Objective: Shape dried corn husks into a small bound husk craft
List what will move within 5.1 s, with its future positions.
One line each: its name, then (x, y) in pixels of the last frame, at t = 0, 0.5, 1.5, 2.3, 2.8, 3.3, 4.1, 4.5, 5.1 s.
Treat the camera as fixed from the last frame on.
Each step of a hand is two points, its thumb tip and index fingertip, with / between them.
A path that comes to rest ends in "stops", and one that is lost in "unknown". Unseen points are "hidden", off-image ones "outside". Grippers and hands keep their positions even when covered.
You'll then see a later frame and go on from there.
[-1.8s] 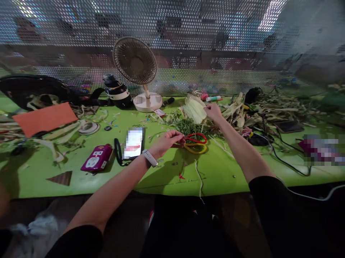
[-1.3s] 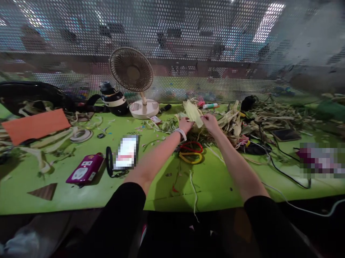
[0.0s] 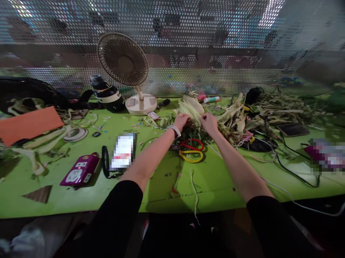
pale green corn husk: (191, 110) (190, 111) (185, 121) (184, 147) (170, 147) (174, 140) (177, 139) (173, 136) (171, 139)
broad light green corn husk: (187, 110) (185, 110) hidden (188, 121) stops
left hand: (191, 117)/(189, 117) (197, 115)/(192, 115) (186, 121)/(181, 121) (181, 141)/(179, 142) (165, 132)/(163, 137) (173, 137)/(176, 136) (182, 150)/(181, 145) (178, 142)/(178, 140) (173, 136)/(173, 139)
right hand: (202, 119)/(200, 120) (198, 122)/(198, 122) (185, 113)/(193, 123) (181, 138)/(186, 140) (173, 153)/(178, 149) (177, 149)/(179, 145) (181, 141)/(183, 143) (182, 138)/(182, 141) (178, 143)/(181, 139)

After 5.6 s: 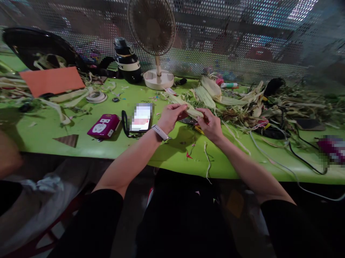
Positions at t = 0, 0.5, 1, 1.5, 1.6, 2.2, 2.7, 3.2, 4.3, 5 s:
pale green corn husk: (187, 108) (191, 112) (191, 111) (192, 111) (192, 111) (192, 113) (191, 114) (194, 107) (194, 107) (190, 110)
left hand: (189, 105)/(187, 108) (197, 115)/(196, 116) (195, 117)/(195, 116) (192, 117)/(195, 113) (192, 117)/(194, 115) (191, 118)/(193, 116) (191, 119)/(192, 115) (197, 115)/(188, 117) (196, 116)/(194, 112) (196, 117)/(196, 115)
right hand: (196, 119)/(195, 111) (197, 111)/(200, 118) (198, 114)/(201, 114) (198, 114)/(202, 117) (196, 115)/(200, 116) (196, 116)/(200, 118) (195, 116)/(199, 121) (198, 112)/(201, 117) (197, 117)/(202, 116) (192, 122)/(199, 120)

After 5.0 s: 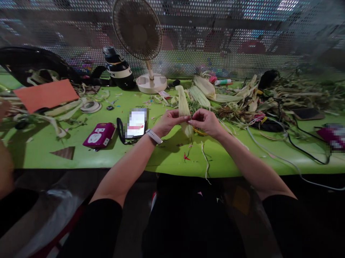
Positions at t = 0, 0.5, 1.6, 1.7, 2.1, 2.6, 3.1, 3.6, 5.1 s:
pale green corn husk: (184, 111) (187, 111) (190, 119) (190, 119) (192, 118) (192, 115) (192, 114) (192, 115) (193, 108)
left hand: (190, 118)/(190, 115) (189, 120)/(191, 119) (188, 123)/(189, 122) (189, 123)/(189, 123) (191, 125)/(191, 123) (190, 125)/(191, 123) (191, 126)/(189, 124) (190, 127)/(188, 128) (186, 120)/(183, 123)
right hand: (186, 123)/(194, 120) (186, 126)/(194, 121) (191, 125)/(190, 123) (191, 125)/(191, 124) (192, 125)/(190, 124) (189, 125)/(191, 125) (190, 125)/(193, 127) (190, 126)/(197, 129) (195, 119)/(200, 122)

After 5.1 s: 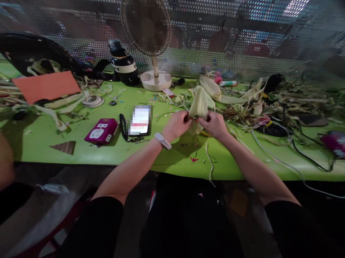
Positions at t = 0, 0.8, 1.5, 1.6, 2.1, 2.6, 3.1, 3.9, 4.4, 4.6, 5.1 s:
pale green corn husk: (198, 108) (204, 94) (236, 100) (222, 100) (194, 109) (195, 112) (193, 116) stops
narrow corn husk strip: hidden hidden (174, 91) (184, 114) (176, 128) stops
left hand: (191, 120)/(188, 123) (189, 107)/(188, 111) (170, 91)/(171, 98) (185, 109)/(182, 111) (196, 110)/(191, 115) (196, 119)/(190, 116) (194, 116)/(191, 115) (195, 120)/(191, 119) (194, 122)/(189, 123) (193, 122)/(190, 124) (193, 121)/(190, 126)
right hand: (200, 120)/(205, 123) (204, 106)/(210, 112) (232, 93)/(234, 97) (221, 98)/(223, 100) (197, 113)/(200, 116) (200, 112)/(202, 114) (196, 116)/(199, 117) (193, 120)/(197, 123) (194, 122)/(198, 127) (195, 123)/(199, 127) (197, 123)/(198, 126)

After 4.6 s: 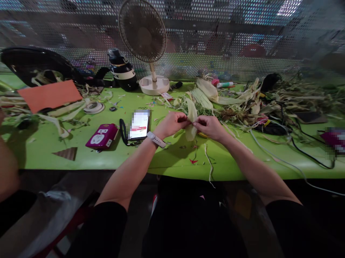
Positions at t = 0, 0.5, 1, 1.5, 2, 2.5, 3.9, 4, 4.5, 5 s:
pale green corn husk: (191, 118) (191, 117) (192, 113) (200, 113) (230, 107) (193, 117) (206, 113) (206, 112) (201, 117) (204, 114)
left hand: (192, 124)/(188, 126) (191, 123)/(188, 128) (190, 119)/(188, 124) (185, 105)/(184, 113) (152, 87)/(158, 92) (191, 115)/(191, 114) (200, 127)/(196, 126) (200, 126)/(196, 126) (198, 120)/(193, 126) (198, 125)/(198, 126)
right hand: (193, 125)/(197, 129) (195, 125)/(196, 128) (196, 121)/(199, 125) (204, 105)/(205, 111) (226, 94)/(228, 101) (190, 119)/(191, 110) (204, 107)/(206, 110) (203, 107)/(206, 111) (195, 115)/(199, 118) (200, 109)/(203, 113)

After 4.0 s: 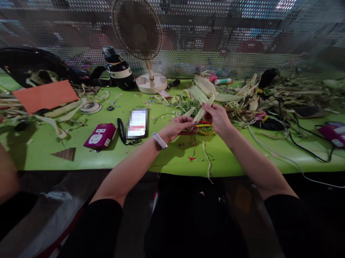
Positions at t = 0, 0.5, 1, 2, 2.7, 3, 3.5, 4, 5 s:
pale green corn husk: (203, 110) (198, 115) (202, 112) (207, 106) (198, 108) (185, 103) (186, 117) (183, 113) (180, 110)
left hand: (198, 123)/(194, 124) (196, 117)/(191, 123) (196, 122)/(196, 124) (193, 117)/(194, 121) (187, 110)/(184, 118) (167, 94)/(166, 105) (172, 99)/(178, 105) (166, 95)/(172, 101) (161, 93)/(168, 98)
right hand: (201, 104)/(203, 108) (192, 112)/(196, 115) (197, 107)/(200, 110) (196, 107)/(199, 114) (207, 96)/(213, 106) (202, 105)/(206, 109) (194, 116)/(187, 126) (188, 116)/(194, 118) (189, 117)/(194, 123)

